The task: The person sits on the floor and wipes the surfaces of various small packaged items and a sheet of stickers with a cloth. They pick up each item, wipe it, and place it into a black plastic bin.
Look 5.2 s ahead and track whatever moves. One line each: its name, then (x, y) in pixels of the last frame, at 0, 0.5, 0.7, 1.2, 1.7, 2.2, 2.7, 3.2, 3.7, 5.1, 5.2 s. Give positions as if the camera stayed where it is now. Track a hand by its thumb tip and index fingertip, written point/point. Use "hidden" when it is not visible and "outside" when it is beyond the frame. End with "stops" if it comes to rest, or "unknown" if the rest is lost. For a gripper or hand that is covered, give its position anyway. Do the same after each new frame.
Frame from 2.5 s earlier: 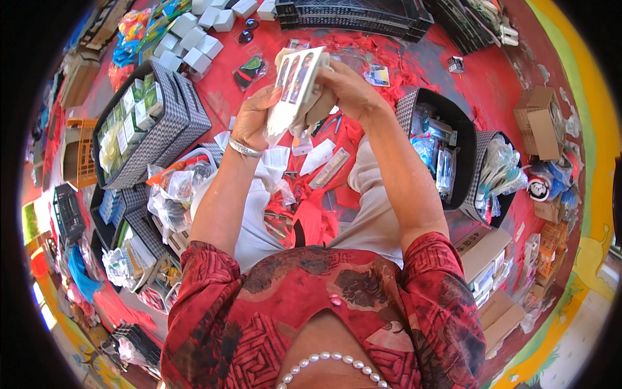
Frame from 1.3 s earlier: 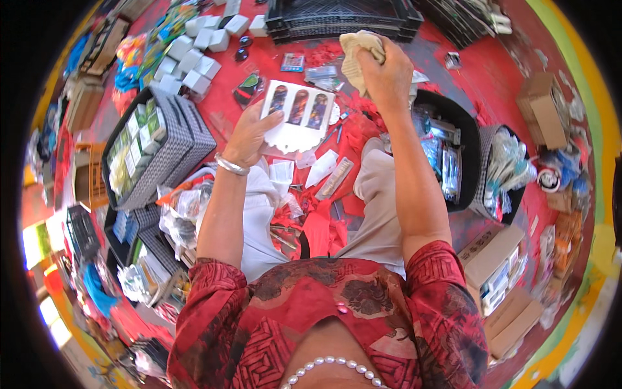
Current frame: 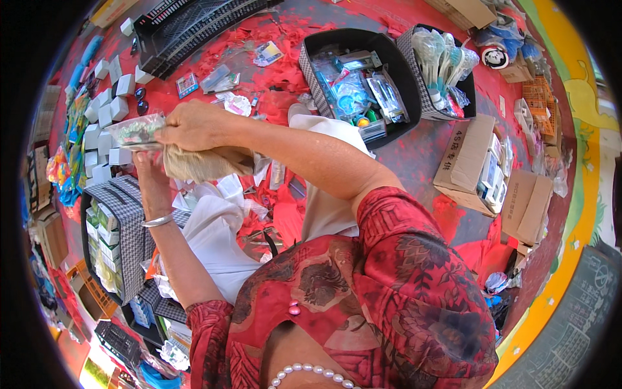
sticker sheet in clear wrapper: (138, 133) (144, 138) (152, 136) (153, 134) (169, 114) (165, 146) (190, 184) (163, 149) (171, 144) (157, 150) (154, 142)
beige wiping cloth: (206, 162) (201, 155) (217, 125) (224, 123) (134, 174) (233, 61) (237, 151) (221, 149) (163, 136) (217, 167) (215, 164)
left hand: (133, 155)/(144, 138) (144, 156)/(149, 147) (150, 173)/(147, 148) (136, 171)/(141, 145) (129, 169)/(147, 143) (120, 177)/(138, 151) (147, 155)/(172, 150) (122, 172)/(149, 142) (157, 144)/(165, 132) (128, 157)/(144, 145) (128, 156)/(137, 143)
right hand: (159, 139)/(174, 141) (172, 130)/(171, 123) (186, 86)/(187, 98) (193, 78)/(191, 97) (146, 189)/(123, 171) (218, 29)/(227, 26) (203, 159)/(209, 151) (186, 131)/(198, 132) (158, 119)/(148, 105) (175, 152)/(196, 151) (177, 143)/(195, 143)

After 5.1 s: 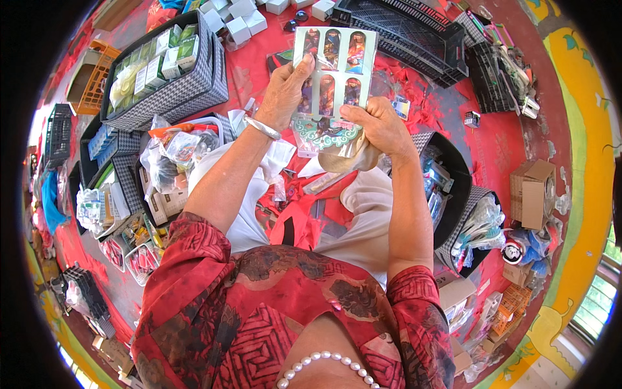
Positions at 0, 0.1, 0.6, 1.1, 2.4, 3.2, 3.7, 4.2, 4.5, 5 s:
sticker sheet in clear wrapper: (330, 88) (334, 81) (306, 92) (318, 114) (329, 99) (462, 170) (458, 208) (401, 199) (398, 203) (398, 203)
beige wiping cloth: (352, 156) (349, 151) (350, 151) (341, 90) hidden (325, 96) (322, 107) (315, 106) stops
left hand: (311, 58)/(321, 68) (315, 59)/(315, 58) (263, 47)/(335, 53) (312, 70)/(342, 82) (309, 73)/(318, 73) (309, 71)/(312, 66) (307, 80)/(309, 76) (301, 80)/(301, 77) stops
right hand: (343, 110)/(349, 127) (347, 106)/(352, 121) (354, 100)/(358, 108) (342, 80)/(352, 66) (409, 75)/(395, 74) (476, 170)/(477, 167) (453, 222)/(462, 215) (408, 196)/(409, 201) (425, 212)/(431, 218) (441, 222)/(438, 226)

